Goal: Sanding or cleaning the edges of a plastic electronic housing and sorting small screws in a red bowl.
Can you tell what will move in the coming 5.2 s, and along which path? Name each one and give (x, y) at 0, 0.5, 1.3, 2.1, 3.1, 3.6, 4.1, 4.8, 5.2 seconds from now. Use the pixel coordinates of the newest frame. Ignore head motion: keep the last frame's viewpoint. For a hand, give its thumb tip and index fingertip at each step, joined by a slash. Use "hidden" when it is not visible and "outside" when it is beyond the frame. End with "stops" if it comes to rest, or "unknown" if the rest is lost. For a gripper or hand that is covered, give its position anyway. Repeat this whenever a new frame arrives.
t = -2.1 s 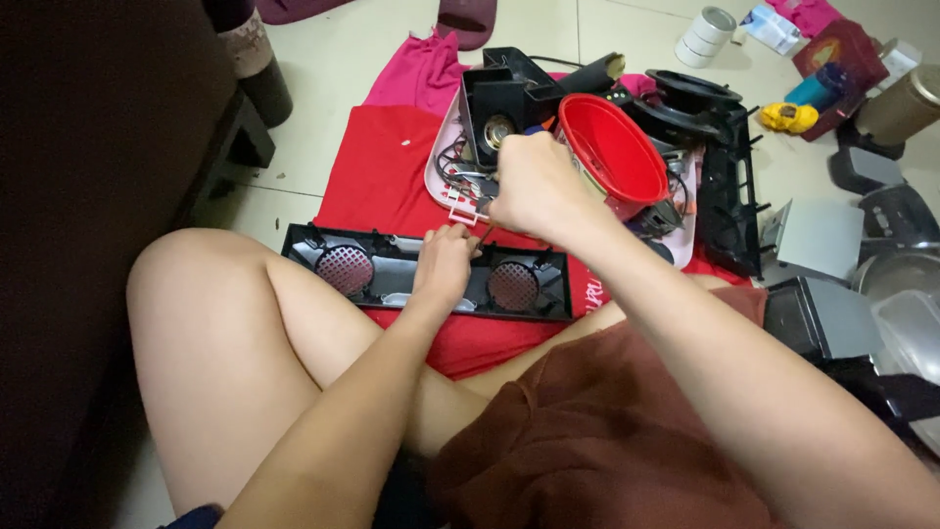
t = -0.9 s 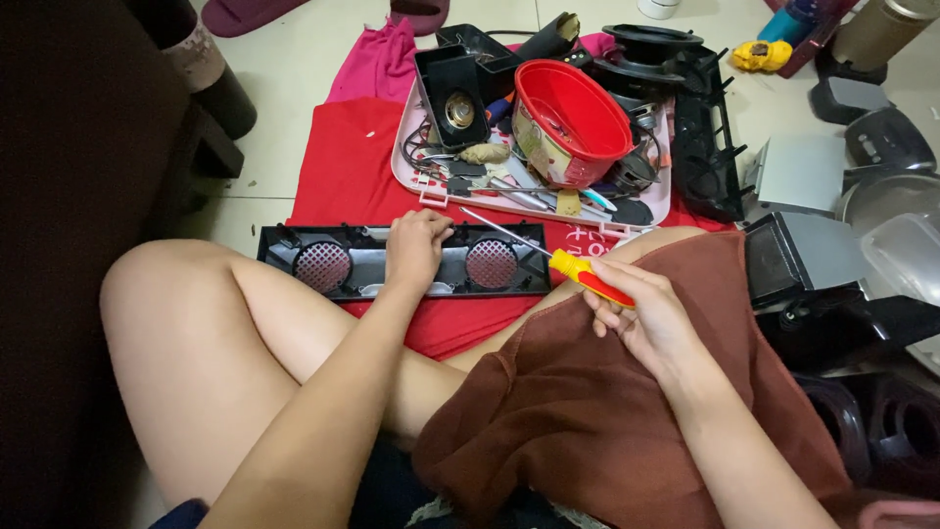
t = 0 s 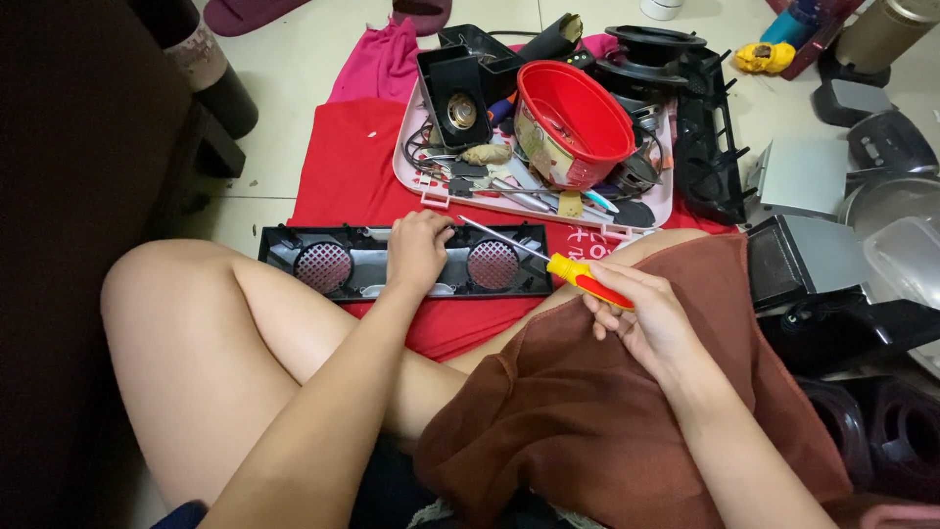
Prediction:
yellow and red screwdriver: (574, 272) (577, 268) (573, 262) (401, 186) (352, 178) (338, 175) (339, 173) (334, 186) (330, 184)
left hand: (450, 231)/(453, 227) (453, 239)/(455, 221) (445, 290)/(429, 223) (429, 265)/(376, 257) (413, 260)/(372, 250) (412, 266)/(371, 249) stops
right hand: (596, 265)/(582, 261) (590, 278)/(581, 261) (588, 275)/(581, 252) (380, 177)/(406, 179) (332, 187)/(353, 167) (347, 192)/(327, 145) (333, 173)/(344, 131) (318, 183)/(348, 155) (322, 196)/(328, 144)

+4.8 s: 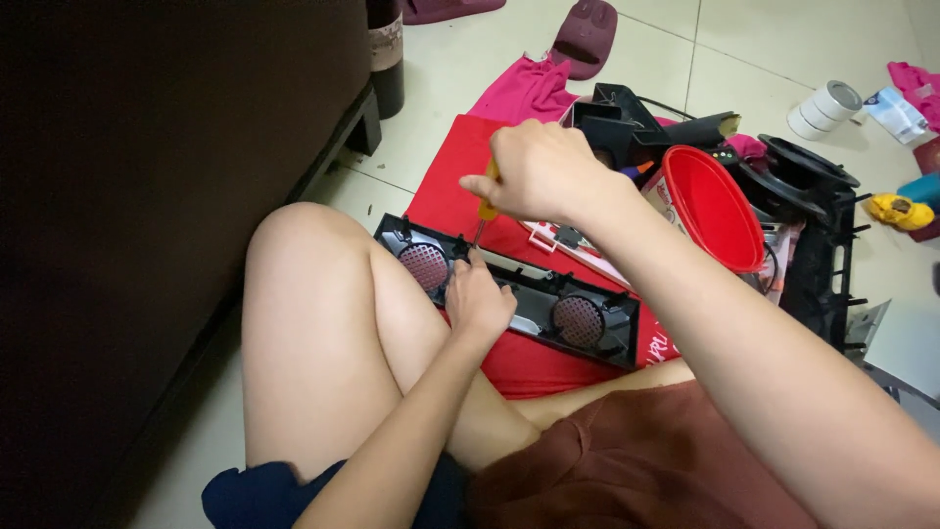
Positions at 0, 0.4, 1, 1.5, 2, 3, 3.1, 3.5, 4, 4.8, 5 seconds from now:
yellow and red screwdriver: (489, 198) (485, 195) (491, 201) (497, 185) (499, 181) (501, 197) (499, 193) (499, 202) (497, 202) (500, 205) (499, 216)
left hand: (505, 290)/(471, 254) (506, 290)/(470, 255) (506, 291)/(469, 256) (505, 289)/(468, 253) (505, 300)/(468, 253) (521, 307)/(455, 237) stops
right hand: (479, 192)/(510, 175) (477, 205)/(496, 160) (489, 213)/(511, 184) (478, 213)/(511, 164) (497, 174)/(501, 148) (493, 191)/(521, 169) (488, 200)/(516, 164) (508, 211)/(514, 169) (510, 200)/(523, 172) (505, 204)/(518, 167) (502, 188)/(533, 178)

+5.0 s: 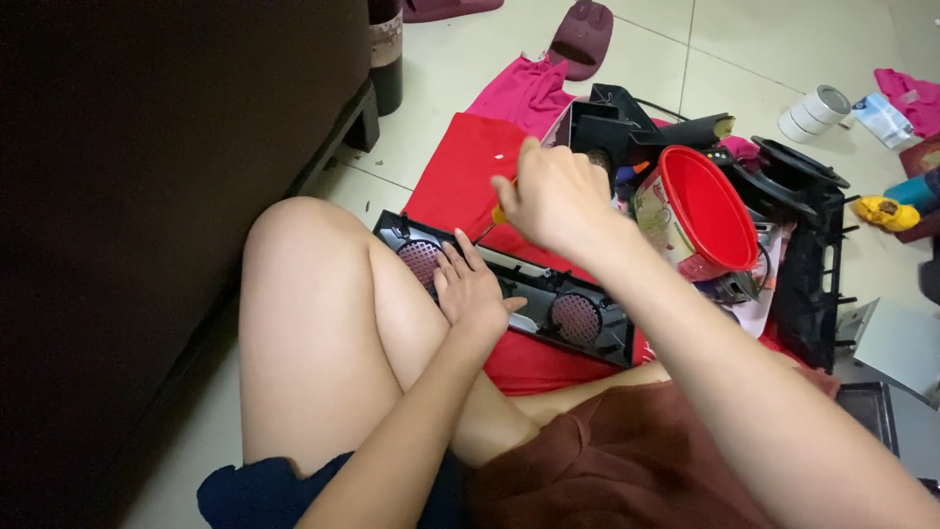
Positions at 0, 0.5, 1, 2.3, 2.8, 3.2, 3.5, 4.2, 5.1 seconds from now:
yellow and red screwdriver: (499, 215) (489, 213) (495, 213) (489, 204) (487, 240) hidden hidden hidden (516, 231)
left hand: (521, 305)/(454, 235) (520, 305)/(455, 235) (520, 305)/(455, 236) (556, 301)/(530, 257) (562, 309)/(539, 267) (557, 309)/(529, 282) (552, 303)/(531, 269) (548, 304)/(528, 282) (538, 300)/(526, 262)
right hand: (503, 186)/(534, 177) (490, 200)/(512, 176) (499, 197)/(524, 193) (490, 219)/(488, 198) (488, 213)/(490, 191) (502, 227)/(513, 211) (501, 225)/(505, 218) (498, 234)/(498, 212) (531, 199)/(546, 197)

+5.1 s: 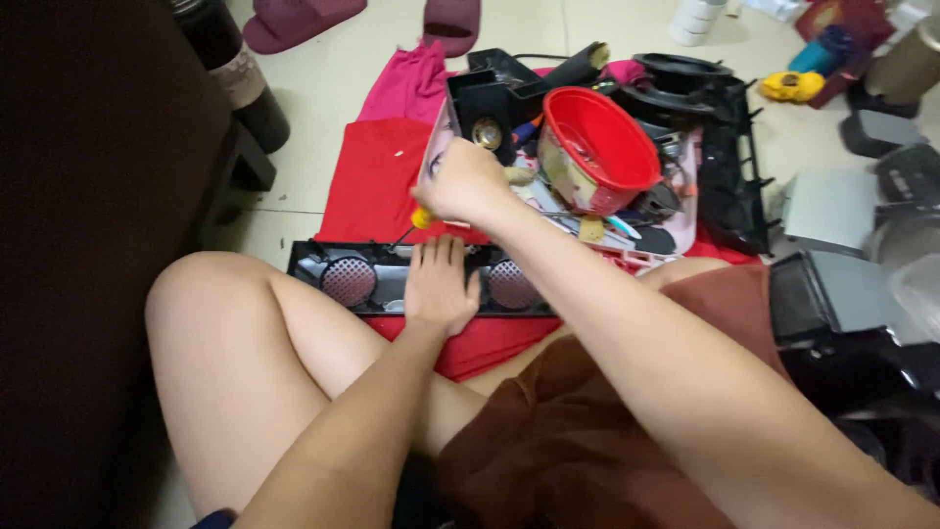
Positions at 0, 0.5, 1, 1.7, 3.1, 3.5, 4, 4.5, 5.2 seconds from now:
yellow and red screwdriver: (421, 217) (669, 296) (602, 315) stops
black plastic speaker housing with two round grilles: (429, 279) (445, 275) (443, 281) (446, 279) (443, 278) (443, 277) stops
left hand: (478, 275)/(457, 242) (461, 303)/(446, 234) (458, 312)/(461, 243) (472, 305)/(479, 247) (474, 301)/(473, 244) (456, 303)/(457, 227) (417, 298)/(424, 235) (423, 292)/(429, 231) (422, 290)/(426, 233)
right hand: (422, 182)/(442, 175) (673, 301)/(691, 297) (605, 322)/(615, 306) (605, 323)/(624, 305) stops

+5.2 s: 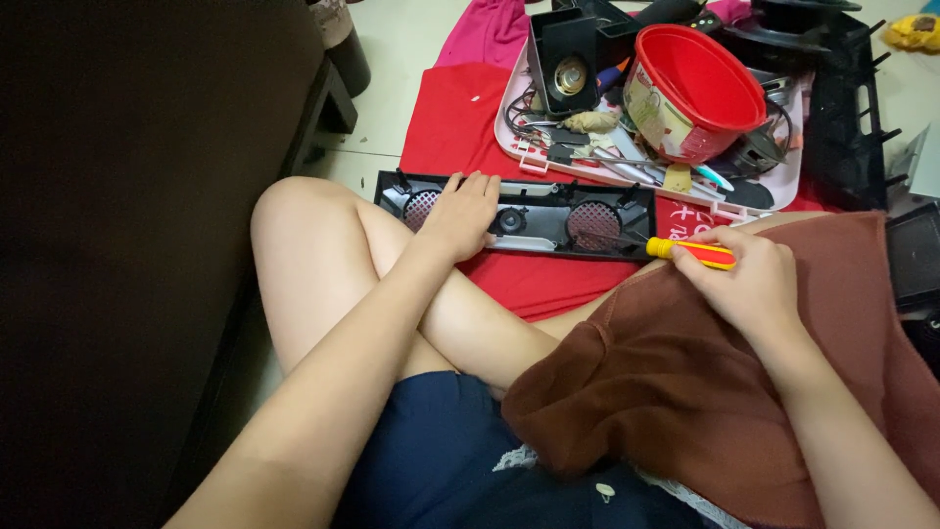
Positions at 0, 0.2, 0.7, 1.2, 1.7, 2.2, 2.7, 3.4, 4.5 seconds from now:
left hand: (486, 236)/(493, 177) (487, 234)/(493, 181) (492, 244)/(491, 187) (502, 244)/(491, 189) (515, 238)/(520, 180) (518, 241)/(520, 180) (518, 249)/(515, 184) (515, 241)/(511, 182) (516, 240)/(510, 182)

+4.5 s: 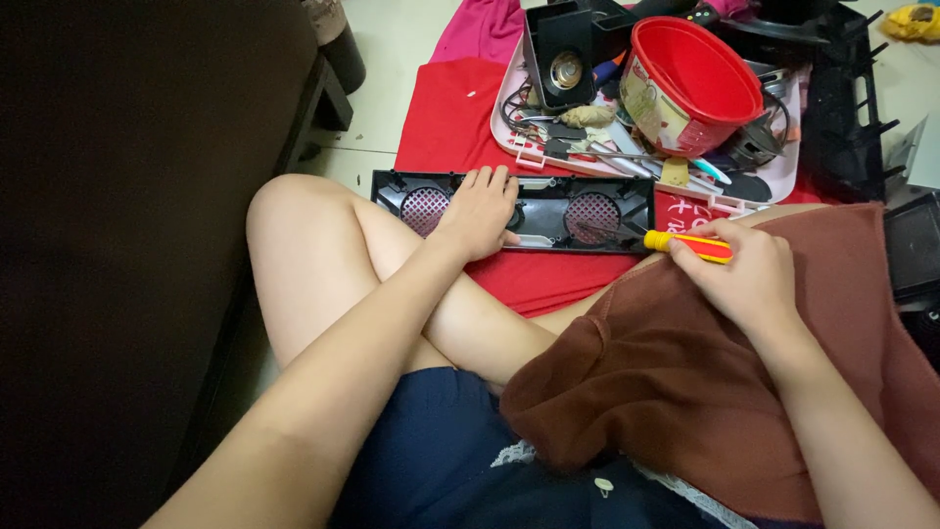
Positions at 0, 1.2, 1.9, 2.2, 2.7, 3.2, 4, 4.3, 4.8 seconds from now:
yellow and red screwdriver: (673, 244) (673, 246) (670, 246) (670, 246) (670, 246) (684, 217) (690, 184) (668, 185) (668, 185)
black plastic speaker housing with two round grilles: (511, 212) (510, 214) (507, 213) (506, 212) (507, 213) (507, 212) (502, 216) (497, 217) (489, 214)
left hand: (514, 236)/(508, 178) (530, 237)/(532, 184) (482, 241)/(491, 177) (483, 236)/(493, 172) (484, 232)/(491, 175) (515, 237)/(517, 173) (512, 243)/(513, 177) (515, 239)/(516, 176) (529, 230)/(533, 177)
right hand: (679, 251)/(701, 238) (678, 252)/(699, 238) (675, 252)/(697, 237) (675, 253)/(697, 238) (676, 252)/(697, 238) (695, 230)/(709, 209) (726, 223)/(734, 200) (699, 237)/(722, 198) (556, 360)/(531, 333)

